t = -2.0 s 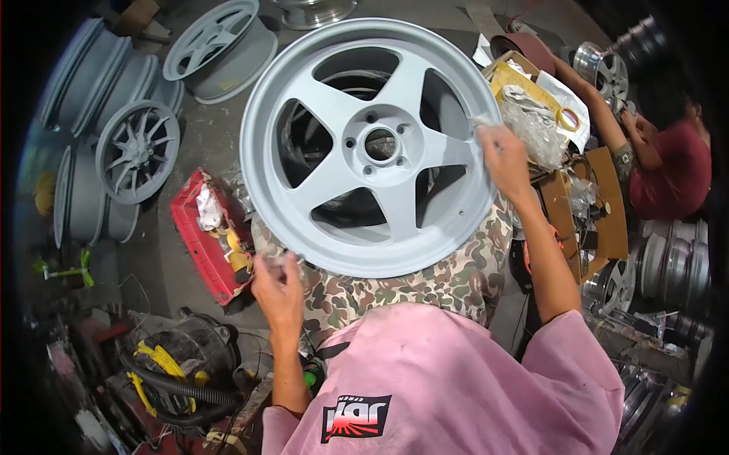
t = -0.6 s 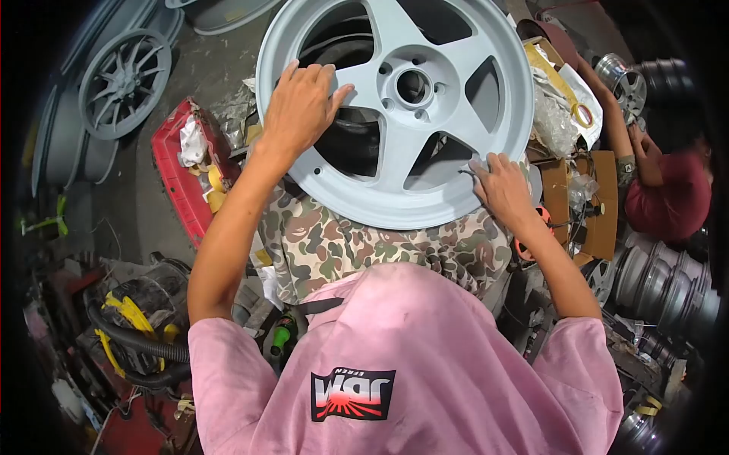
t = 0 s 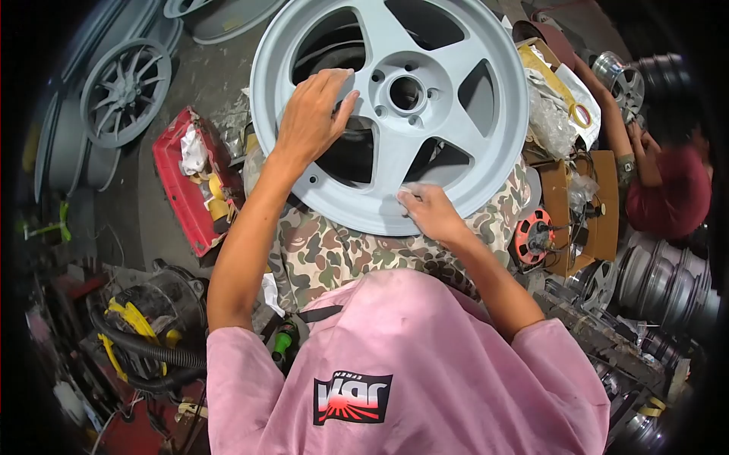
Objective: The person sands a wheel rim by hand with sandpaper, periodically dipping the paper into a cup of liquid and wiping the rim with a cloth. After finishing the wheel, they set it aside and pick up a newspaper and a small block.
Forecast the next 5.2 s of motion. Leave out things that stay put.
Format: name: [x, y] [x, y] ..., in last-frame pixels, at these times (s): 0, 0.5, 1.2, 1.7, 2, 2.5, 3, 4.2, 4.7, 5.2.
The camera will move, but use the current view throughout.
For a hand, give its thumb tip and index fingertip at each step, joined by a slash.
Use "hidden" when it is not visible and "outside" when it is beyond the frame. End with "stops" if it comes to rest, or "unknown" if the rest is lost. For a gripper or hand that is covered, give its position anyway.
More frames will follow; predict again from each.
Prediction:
small folded piece of sandpaper: [407, 192] [475, 165] [472, 168] [472, 169] [473, 163] [435, 142] [457, 152] [385, 147] [369, 179] [363, 128]
left hand: [353, 96]/[350, 73] [346, 93]/[342, 78] [396, 155]/[388, 135] [275, 108]/[271, 92] [263, 69]/[235, 56] [278, 57]/[265, 51] [278, 56]/[266, 51] [277, 59]/[271, 54] stops
right hand: [400, 191]/[397, 201] [485, 160]/[481, 158] [492, 176]/[474, 161] [497, 182]/[474, 162] [501, 170]/[471, 155] [462, 140]/[432, 134] [485, 167]/[457, 145] [390, 153]/[385, 140] [390, 190]/[381, 180] [378, 136]/[375, 129]

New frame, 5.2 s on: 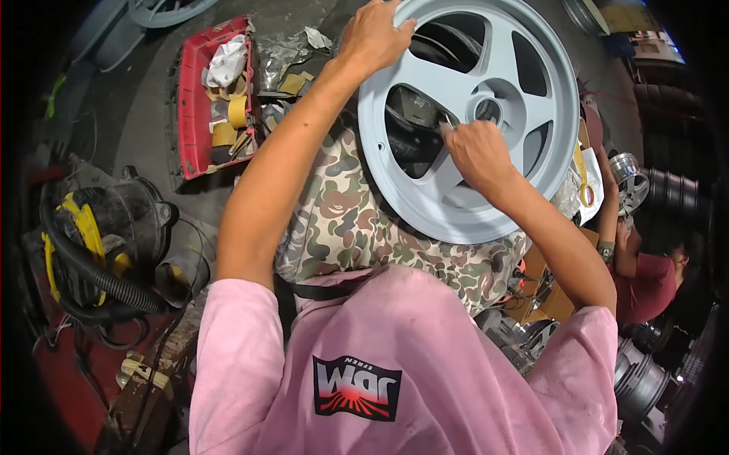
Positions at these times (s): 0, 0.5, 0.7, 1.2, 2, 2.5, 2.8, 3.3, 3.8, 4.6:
gray five-spoke wheel rim: [474, 116] [475, 115] [476, 115] [475, 114] [472, 117] [471, 116] [475, 112] [477, 113] [462, 100] [472, 111]
small folded piece of sandpaper: [445, 126] [451, 127] [442, 167] [454, 133] [410, 175] [394, 132] [407, 176] [496, 183] [524, 157] [479, 206]
left hand: [409, 19]/[401, 11] [404, 22]/[401, 14] [402, 23]/[400, 13] [412, 20]/[404, 9] [412, 26]/[403, 17] [415, 23]/[404, 13] [412, 23]/[401, 15] [376, 88]/[365, 73] [355, 65]/[334, 39] [471, 40]/[469, 20]
right hand: [456, 140]/[454, 133] [463, 135]/[467, 133] [453, 179]/[445, 167] [480, 144]/[460, 122] [411, 179]/[411, 184] [393, 138]/[390, 144] [400, 180]/[398, 184] [497, 186]/[484, 186] [524, 155]/[512, 157] [476, 221]/[474, 208]

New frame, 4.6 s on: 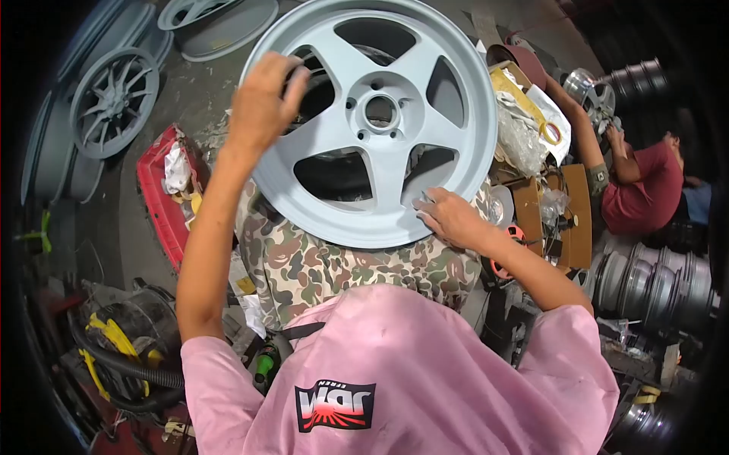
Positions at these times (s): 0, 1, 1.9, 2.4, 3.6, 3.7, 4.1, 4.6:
small folded piece of sandpaper: [421, 202] [427, 150] [441, 197] [429, 193] [476, 60] [484, 78] [495, 178] [444, 188]
left hand: [305, 73]/[296, 57] [320, 155]/[316, 112] [374, 238]/[360, 217] [57, 178]/[66, 118] [264, 173]/[272, 180] [244, 146]/[240, 163] outside/[295, 14] [239, 106]/[246, 123]
right hand: [423, 218]/[418, 207] [435, 144]/[427, 145] [456, 194]/[448, 184] [434, 198]/[434, 201] [477, 57]/[476, 60] [483, 76]/[482, 81] [492, 182]/[491, 181] [441, 199]/[440, 189]

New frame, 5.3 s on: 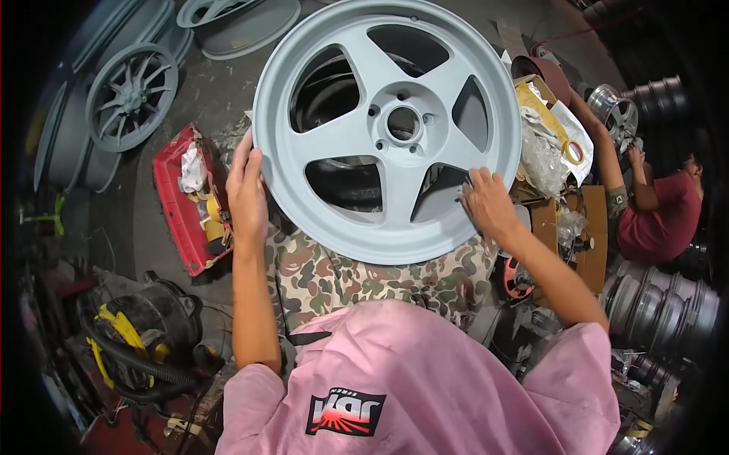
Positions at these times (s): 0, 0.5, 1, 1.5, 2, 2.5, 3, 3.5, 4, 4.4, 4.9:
gray five-spoke wheel rim: [392, 130] [392, 128] [396, 127] [395, 127] [397, 126] [392, 125] [388, 129] [377, 129] [378, 125] [375, 118] [375, 118]
small folded piece of sandpaper: [466, 191] [427, 223] [489, 175] [487, 138] [492, 153] [474, 151] [420, 158] [422, 160] [398, 142] [422, 107] [416, 112]
left hand: [256, 146]/[257, 125] [387, 238]/[359, 227] [421, 196]/[419, 165] [416, 183]/[406, 162] [367, 142]/[343, 115] [368, 135]/[350, 119] [308, 52]/[290, 39] [299, 55]/[288, 44] [303, 50]/[291, 33] [413, 146]/[413, 124] [414, 149]/[419, 131]
right hand: [466, 199]/[470, 196] [426, 227]/[442, 229] [500, 181]/[482, 178] [487, 149]/[488, 135] [495, 158]/[496, 151] [483, 159]/[475, 152] [431, 164]/[424, 160] [440, 165]/[427, 161] [405, 151]/[398, 167] [413, 123]/[420, 96] [413, 125]/[411, 111]

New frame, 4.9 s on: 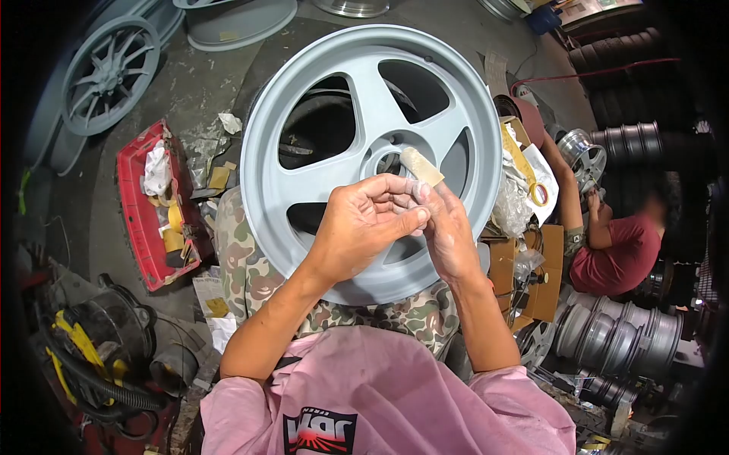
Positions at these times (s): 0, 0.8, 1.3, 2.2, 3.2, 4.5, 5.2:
small folded piece of sandpaper: [420, 166] [422, 169] [418, 167] [420, 170] [402, 140] [383, 147] [415, 161]
left hand: [420, 212]/[425, 191] [401, 241]/[398, 207] [393, 240]/[397, 214] [326, 209]/[325, 158] stops
right hand: [420, 183]/[411, 160] [440, 188]/[436, 178] [428, 174]/[430, 174] [427, 178]/[422, 183] [415, 156]/[414, 152] [381, 156]/[387, 162] [409, 180]/[412, 176]

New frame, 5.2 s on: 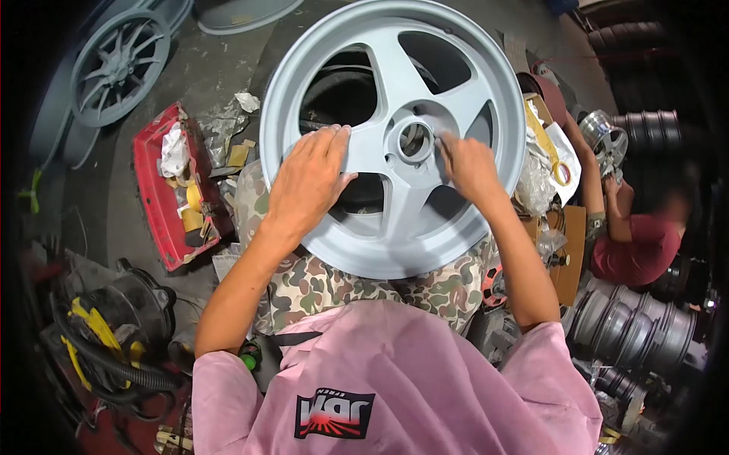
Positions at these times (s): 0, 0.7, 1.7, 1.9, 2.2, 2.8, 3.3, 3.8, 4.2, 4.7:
gray five-spoke wheel rim: [400, 139] [409, 138] [403, 138] [408, 138] [419, 140] [422, 143] [422, 142] [414, 140] stops
small folded piece of sandpaper: [439, 132] [389, 160] [402, 131] [392, 125] [398, 125] [400, 166] [389, 133] [443, 140] [464, 130] [409, 93]
left hand: [349, 173]/[348, 128] [351, 172]/[353, 124] [349, 173]/[350, 127] [350, 172]/[351, 126] [353, 173]/[354, 127] [356, 173]/[355, 130] [356, 172]/[358, 127] [407, 196]/[401, 166] [408, 217]/[418, 185] [348, 169]/[348, 122]
right hand: [433, 151]/[436, 148] [395, 162]/[391, 164] [421, 144]/[418, 145] [392, 125]/[385, 136] [401, 128]/[388, 122] [395, 178]/[395, 181] [387, 142]/[386, 147] [454, 155]/[444, 141] [458, 148]/[465, 126] [400, 120]/[398, 98]

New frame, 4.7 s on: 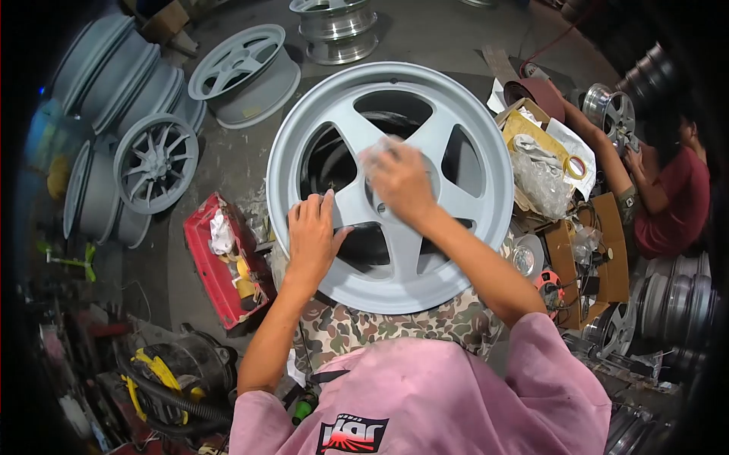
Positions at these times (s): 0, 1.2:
small folded piece of sandpaper: [374, 152] [342, 114]
left hand: [344, 228]/[330, 191] [365, 311]/[359, 296]
right hand: [374, 176]/[365, 160] [345, 128]/[340, 115]

